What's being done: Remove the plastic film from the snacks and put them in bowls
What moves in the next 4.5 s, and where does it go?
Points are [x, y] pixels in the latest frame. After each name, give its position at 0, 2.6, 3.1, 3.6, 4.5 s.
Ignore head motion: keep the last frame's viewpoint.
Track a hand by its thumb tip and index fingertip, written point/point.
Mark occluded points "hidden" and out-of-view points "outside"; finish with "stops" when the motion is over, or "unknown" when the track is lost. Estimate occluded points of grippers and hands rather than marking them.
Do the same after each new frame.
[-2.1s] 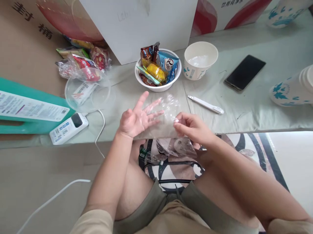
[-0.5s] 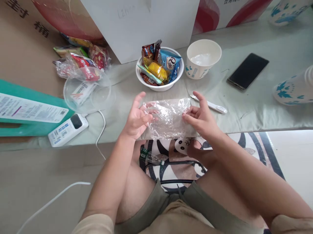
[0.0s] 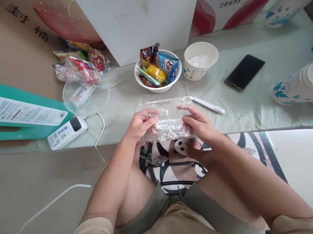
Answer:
red and yellow snack packet bundle: [83, 70] [62, 70] [54, 49] [147, 107] [171, 119]
white utility knife: [208, 105] [208, 105] [208, 105] [208, 105] [213, 98]
left hand: [159, 118]/[159, 116] [145, 110]/[145, 115] [142, 109]/[143, 115] [156, 121]/[160, 98] [166, 113]/[167, 103]
right hand: [181, 118]/[174, 113] [64, 68]/[58, 65] [62, 44]/[60, 51] [175, 115]/[179, 104] [209, 108]/[207, 108]

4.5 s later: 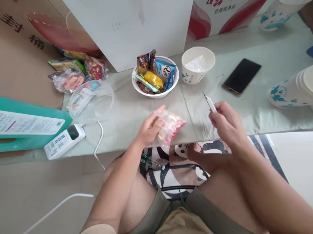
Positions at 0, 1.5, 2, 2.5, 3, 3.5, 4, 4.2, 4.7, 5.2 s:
clear plastic film: hidden [158, 108] [172, 122] [172, 123] [161, 118] [158, 126] [165, 144] [164, 151] [160, 137] [164, 126]
red and yellow snack packet bundle: [170, 126] [157, 112] [173, 122] [174, 123] [164, 120] [164, 120] [166, 122] [165, 123] [168, 122] [179, 112]
white utility knife: [211, 105] [171, 123] [200, 108] [210, 112] stops
left hand: [164, 120]/[165, 109] [158, 116]/[145, 106] [163, 122]/[159, 119] [163, 129]/[154, 116] [130, 110]/[129, 108] [134, 123]/[135, 124] [156, 131]/[147, 120] [154, 127]/[154, 128] [148, 117]/[147, 118] [152, 112]/[149, 118]
right hand: [208, 113]/[206, 113] [171, 127]/[173, 138] [202, 110]/[200, 104] [191, 121]/[188, 125] [215, 111]/[210, 103] [194, 124]/[191, 127] [179, 128]/[174, 119] [174, 130]/[165, 115] [170, 132]/[164, 114] [176, 125]/[174, 102]

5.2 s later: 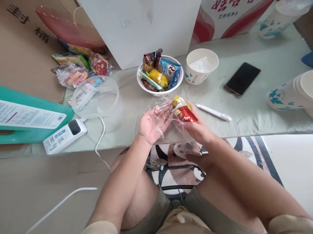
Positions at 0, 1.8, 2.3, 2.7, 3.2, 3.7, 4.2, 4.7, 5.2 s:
clear plastic film: [169, 124] [166, 131] [161, 132] [160, 137] [171, 126] [174, 116] [177, 111] [178, 114] [179, 126]
red and yellow snack packet bundle: [184, 110] [162, 54] [156, 69] [162, 70] stops
left hand: [158, 109]/[155, 115] [144, 112]/[142, 114] [142, 113]/[140, 115] [147, 115]/[148, 116] [140, 107]/[154, 100] [145, 97]/[143, 101] [148, 107]/[147, 106] [143, 117]/[134, 118] [150, 114]/[147, 111]
right hand: [181, 123]/[179, 101] [150, 57]/[154, 52] [152, 76]/[150, 67] [170, 110]/[173, 90] [198, 106]/[201, 107] [200, 108]/[200, 110] [210, 102]/[206, 102] [220, 104]/[219, 111] [217, 102]/[221, 91]

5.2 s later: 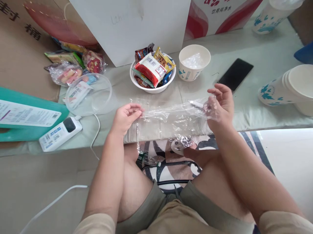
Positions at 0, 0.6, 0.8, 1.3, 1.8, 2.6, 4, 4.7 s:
clear plastic film: [171, 122] [164, 117] [163, 123] [159, 130] [161, 131] [171, 105] [166, 122] [165, 122]
left hand: [143, 112]/[140, 108] [127, 109]/[121, 112] [130, 123]/[125, 125] [124, 119]/[125, 121] [140, 123]/[133, 105] [143, 115]/[161, 108] [154, 121]/[145, 106] [159, 118]/[160, 114]
right hand: [208, 98]/[211, 88] [197, 104]/[195, 104] [196, 111]/[194, 114] [192, 120]/[191, 125] [185, 123]/[184, 111] [180, 108]/[183, 111] [175, 120]/[181, 94] [176, 119]/[172, 117]

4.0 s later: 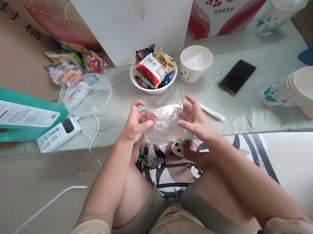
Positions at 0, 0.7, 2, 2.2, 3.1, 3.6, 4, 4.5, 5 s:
clear plastic film: [166, 124] [166, 124] [174, 123] [206, 83] hidden hidden hidden hidden hidden
red and yellow snack packet bundle: [155, 68] [155, 68] [155, 68] [155, 68] [155, 68] [166, 59] [243, 35] [271, 19] [285, 11]
paper cup with blue leaf print: [195, 64] [195, 64] [195, 64] [195, 64] [194, 60] [273, 16] [285, 32] outside outside
white bowl of snacks: [154, 73] [154, 73] [154, 73] [154, 73] [154, 73] [165, 64] [242, 39] [270, 21] [280, 17]
left hand: [154, 123]/[146, 107] [159, 120]/[160, 115] [171, 122]/[172, 116] [160, 108]/[159, 107] [143, 99]/[133, 92] [162, 85]/[156, 82] [220, 59]/[216, 55] [241, 46]/[238, 36] [261, 40]/[258, 36]
right hand: [176, 122]/[183, 96] [177, 121]/[173, 119] [176, 125]/[182, 125] [205, 88]/[212, 92] [188, 74]/[191, 74] [260, 38]/[260, 37] [287, 41]/[288, 40] [287, 12]/[283, 11] [296, 11]/[294, 24]

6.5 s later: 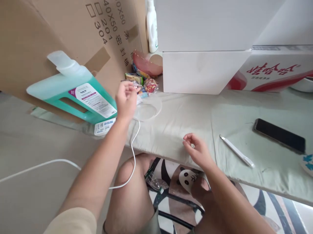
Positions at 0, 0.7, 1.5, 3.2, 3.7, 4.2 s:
clear plastic bowl: [148, 109] [190, 106] [200, 108] stops
film-wrapped red snack: [151, 85] [151, 85] [151, 85] hidden [180, 118] [194, 130]
film-wrapped pink snack: [132, 86] [132, 86] hidden hidden [165, 102] [167, 101]
small blue snack packet: [144, 95] [144, 95] hidden hidden [160, 112] [167, 111]
left hand: [135, 91]/[133, 86] [155, 105]/[155, 103] unknown
right hand: [183, 141]/[184, 141] [183, 121]/[189, 115] [168, 126]/[167, 121] [218, 126]/[221, 118] [215, 131]/[216, 126] [202, 133]/[198, 131]

